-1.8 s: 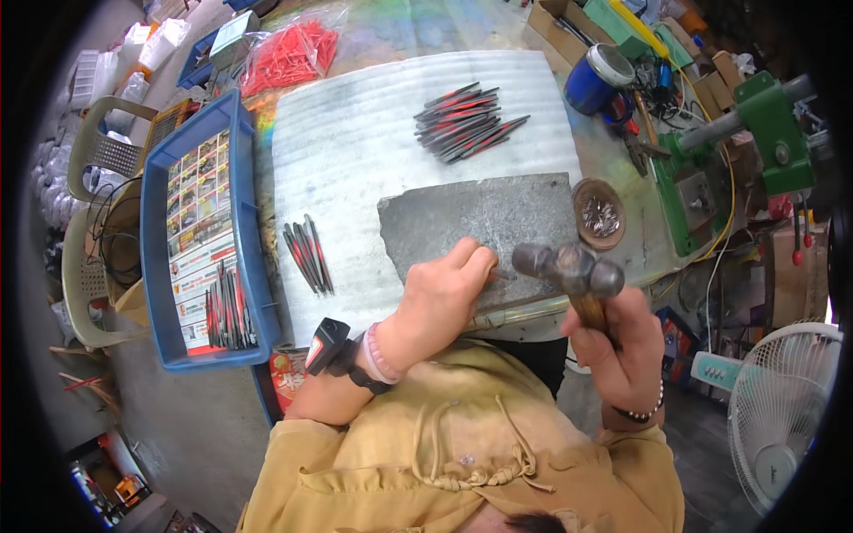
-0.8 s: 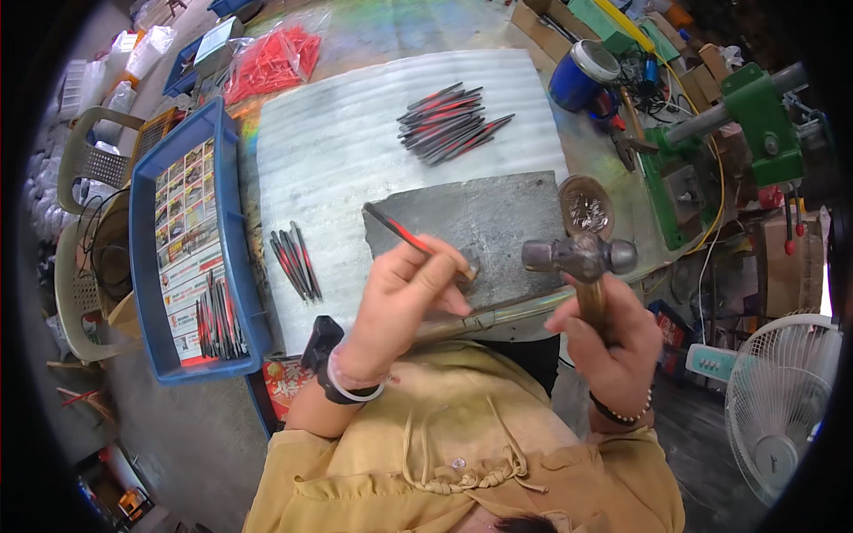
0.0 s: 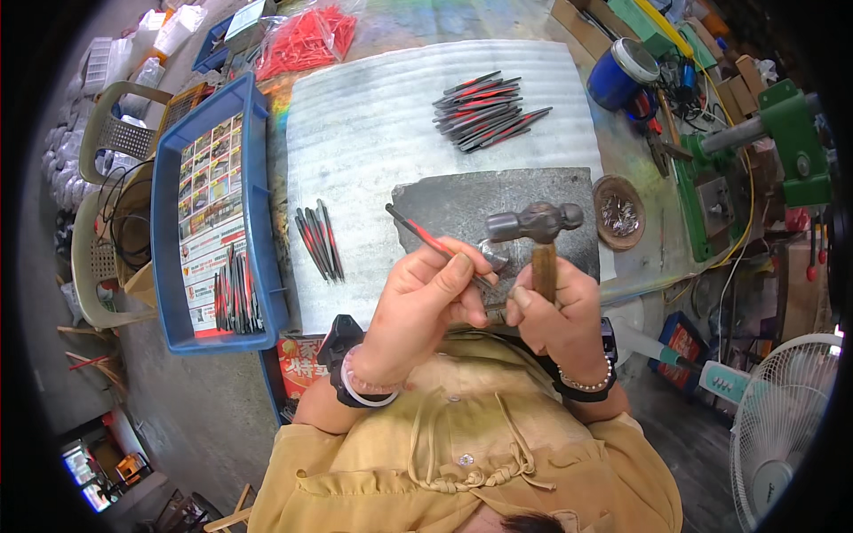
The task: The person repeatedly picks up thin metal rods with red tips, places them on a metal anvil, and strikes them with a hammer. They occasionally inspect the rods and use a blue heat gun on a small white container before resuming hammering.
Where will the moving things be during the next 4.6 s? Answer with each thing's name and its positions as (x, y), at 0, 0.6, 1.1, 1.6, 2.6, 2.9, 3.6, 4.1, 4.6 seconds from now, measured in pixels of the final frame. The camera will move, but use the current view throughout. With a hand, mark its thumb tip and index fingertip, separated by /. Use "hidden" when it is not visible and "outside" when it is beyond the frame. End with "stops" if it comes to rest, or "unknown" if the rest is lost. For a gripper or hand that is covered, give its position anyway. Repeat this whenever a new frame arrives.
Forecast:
ball-peen hammer with wooden handle: (541, 244) (574, 218) (553, 231) (569, 226) (634, 210) (620, 196) (640, 189) (658, 190) (573, 238)
thin black and red rod: (437, 245) (434, 223) (443, 232) stops
thin black and red rod: hidden hidden hidden hidden (400, 247) (406, 245) (359, 447) (377, 325) (392, 252)
left hand: (459, 254)/(479, 264) (444, 262)/(424, 214) (451, 84)/(445, 73) (463, 91)/(451, 90) (399, 257)/(399, 246) (409, 252)/(412, 239) outside (376, 469)/(385, 454) (425, 261)/(428, 256)
right hand: (519, 292)/(518, 291) (564, 250)/(560, 231) (545, 256)/(543, 241) (553, 254)/(550, 240) (622, 230)/(630, 219) (615, 218)/(625, 218) (628, 209)/(631, 212) (636, 213)/(638, 213) (542, 283)/(542, 283)

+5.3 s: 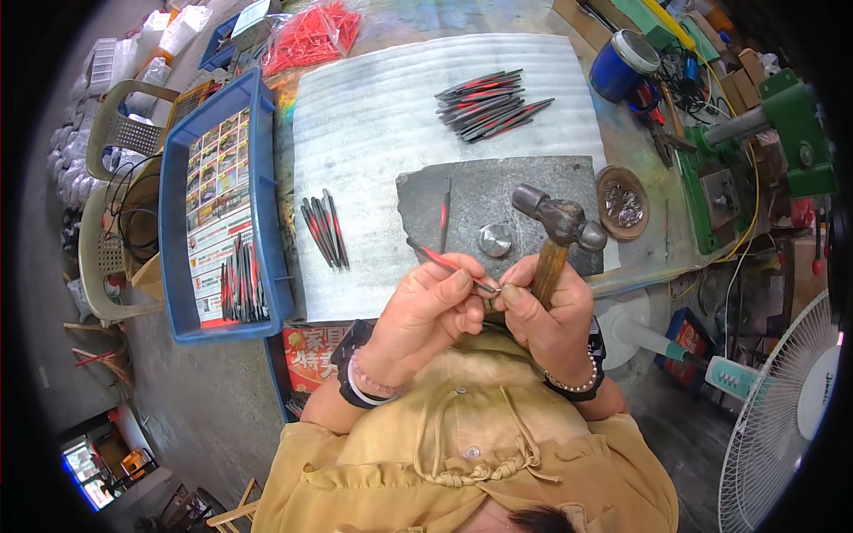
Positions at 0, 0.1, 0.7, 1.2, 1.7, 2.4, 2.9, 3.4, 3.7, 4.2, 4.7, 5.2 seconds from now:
ball-peen hammer with wooden handle: (556, 247) (557, 248) (524, 252) (558, 211) (556, 215) (548, 237) (588, 278) (596, 273) (583, 287) (611, 262) (517, 231) (581, 220)
thin black and red rod: (450, 266) (451, 267) (447, 257) (460, 224) (467, 229) (491, 240) (508, 248) (510, 247) (509, 249) (435, 221) (413, 249) (409, 230)
left hand: (454, 270)/(474, 268) (454, 268)/(475, 268) (449, 259)/(469, 258) (480, 239)/(486, 238) (479, 241)/(486, 240) (488, 267)/(506, 248) (491, 256)/(506, 248) (490, 257)/(506, 246) (497, 250)/(505, 244) (462, 232)/(480, 245) (440, 255)/(466, 263) (431, 245)/(449, 250)
right hand: (507, 287)/(511, 286) (508, 289)/(512, 279) (515, 277)/(531, 244) (553, 245)/(553, 222) (552, 246)/(550, 223) (544, 278)/(547, 244) (598, 335)/(600, 271) (598, 334)/(597, 267) (605, 348)/(609, 282) (588, 317)/(588, 283) (497, 292)/(491, 290) (555, 253)/(551, 249)

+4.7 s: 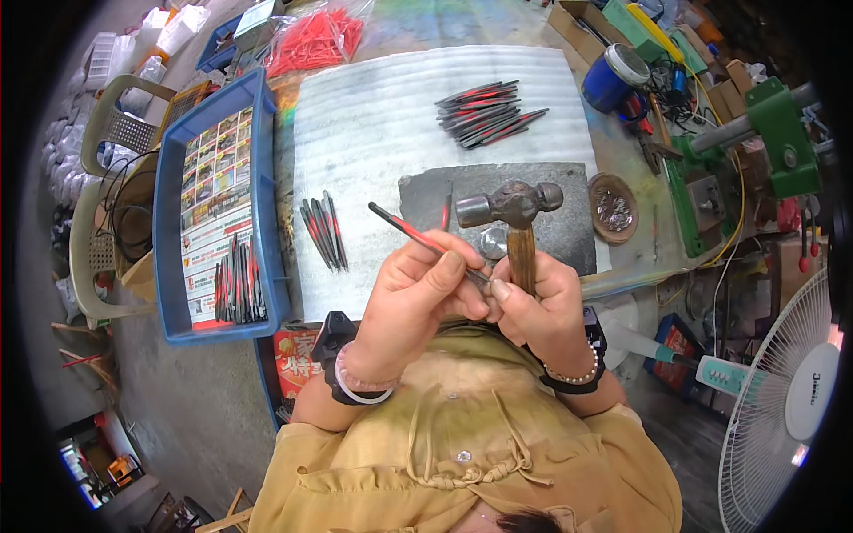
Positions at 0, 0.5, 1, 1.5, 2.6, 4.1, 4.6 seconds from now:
ball-peen hammer with wooden handle: (518, 229) (576, 222) (564, 218) (553, 226) (642, 212) (612, 181) (636, 206)
thin black and red rod: (426, 241) (418, 226) (435, 219) (446, 215) stops
thin black and red rod: hidden hidden hidden hidden (450, 251) (452, 271) (477, 239)
left hand: (447, 251)/(471, 259) (436, 243)/(452, 249) (442, 248)/(429, 220) (448, 98)/(439, 90) (424, 246)/(425, 236) (478, 288)/(475, 281) (494, 262)/(501, 255)
right hand: (500, 287)/(494, 286) (552, 253)/(547, 251) (550, 247)/(548, 240) (545, 252)/(545, 246) (628, 231)/(627, 226) (611, 203)/(616, 204) (609, 243)/(609, 233)

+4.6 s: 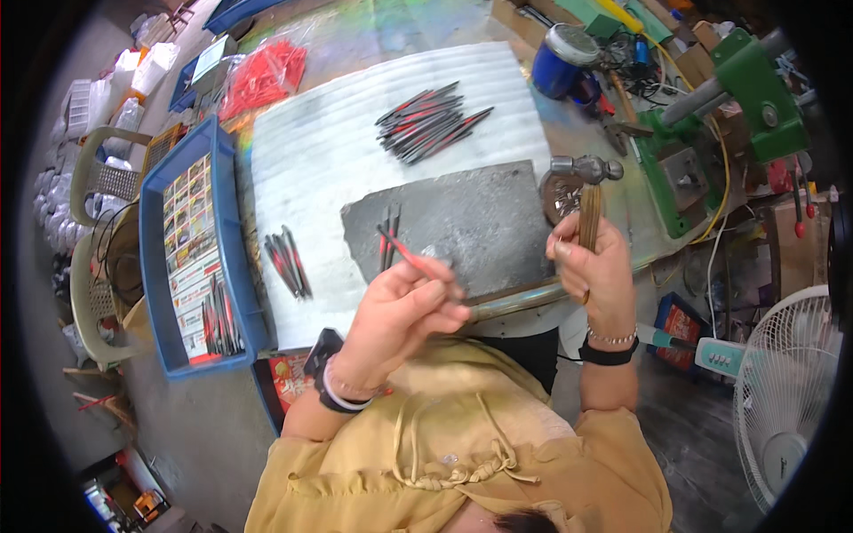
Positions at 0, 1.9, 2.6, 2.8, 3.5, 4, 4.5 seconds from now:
ball-peen hammer with wooden handle: (589, 199) (501, 223) (500, 223) (500, 223) (505, 273) (543, 313) (536, 262)
thin black and red rod: (413, 260) (398, 253) (412, 262) hidden hidden hidden (378, 240)
left hand: (431, 281)/(442, 271) (426, 261)/(429, 261) (425, 265)/(431, 261) (428, 276)/(445, 265) (439, 274)/(448, 263) (441, 274)/(447, 267) (403, 253)/(418, 254)
right hand: (561, 242)/(562, 232) (500, 255)/(501, 237) (500, 255)/(502, 234) (497, 256)/(500, 235) (519, 321)/(516, 270) (540, 371)/(543, 327) (521, 320)/(520, 287)

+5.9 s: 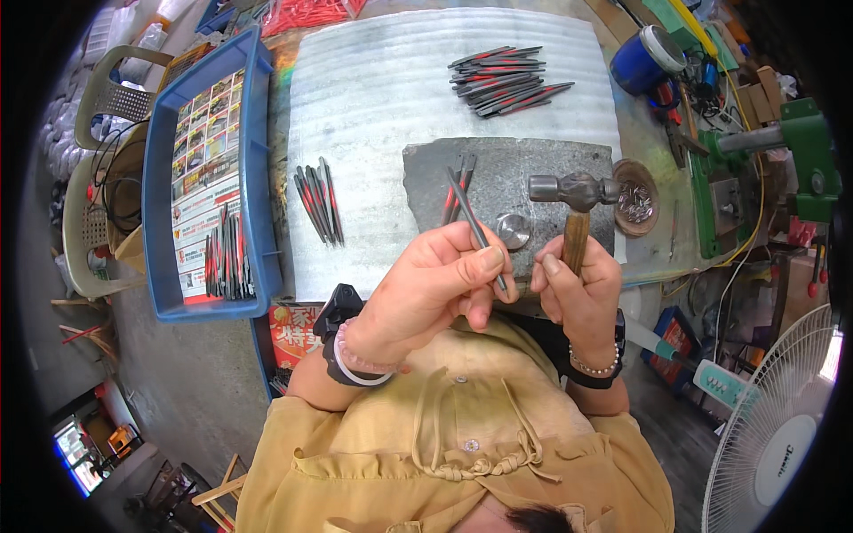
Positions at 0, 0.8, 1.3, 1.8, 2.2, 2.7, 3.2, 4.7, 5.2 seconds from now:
ball-peen hammer with wooden handle: (577, 217) (585, 204) (562, 197) (626, 193) (626, 165) (620, 159) (629, 162) (572, 251) (567, 243)
thin black and red rod: (476, 229) (447, 189) stops
thin black and red rod: hidden hidden hidden (460, 36) (465, 182) (471, 290) (475, 282) (475, 262) (461, 264)
left hand: (495, 246)/(500, 261) (450, 213)/(434, 184) (445, 69)/(437, 66) (439, 44)/(433, 39) (427, 181)/(431, 171) (465, 294)/(479, 285) (480, 284)/(491, 273) (485, 282)/(494, 269) (487, 285)/(495, 282)
right hand: (547, 257)/(541, 255) (566, 234)/(563, 230) (554, 234)/(554, 227) (610, 223)/(605, 217) (621, 191)/(633, 177) (623, 193)/(632, 189) (632, 190)/(639, 188) (527, 317)/(534, 300) (531, 301)/(527, 287)

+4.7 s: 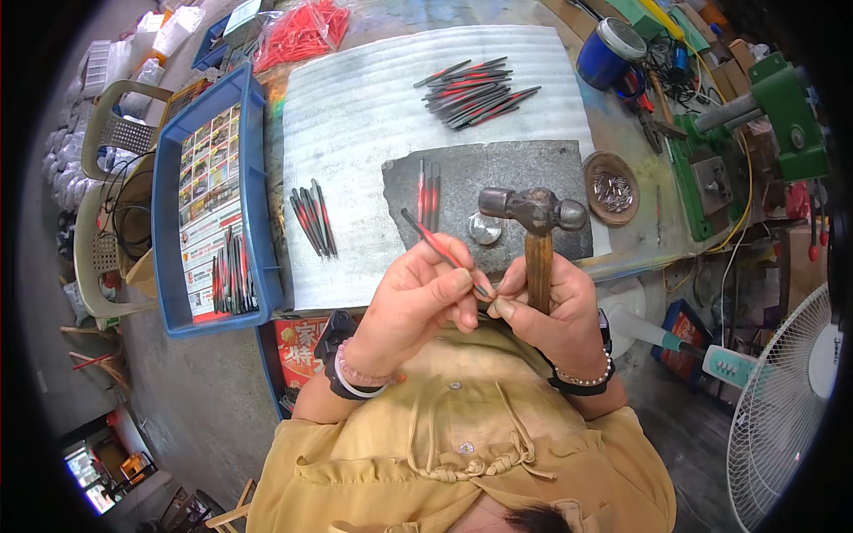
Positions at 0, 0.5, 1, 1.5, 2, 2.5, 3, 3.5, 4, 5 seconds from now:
ball-peen hammer with wooden handle: (537, 236) (534, 231) (548, 211) (543, 212) (544, 212) (526, 229) (581, 271) (671, 332) (546, 238) (561, 200)
thin black and red rod: (446, 255) (435, 258) (439, 212) (446, 222) (462, 234) (482, 238) (502, 241) (500, 242) (424, 209) (397, 220)
left hand: (457, 271)/(465, 260) (460, 276)/(468, 273) (468, 227)/(473, 226) (472, 230)/(476, 231) (477, 239)/(485, 230) (481, 258)/(495, 239) (481, 247)/(497, 235) (473, 251)/(499, 234) (437, 220)/(456, 222) (415, 231)/(399, 200)
right hand: (501, 303)/(506, 286) (505, 289)/(501, 277) (532, 241)/(532, 238) (532, 246)/(532, 240) (533, 245)/(532, 238) (522, 270)/(532, 236) (592, 327)/(597, 261) (607, 348)/(610, 291) (522, 287)/(517, 270) (547, 234)/(545, 223)

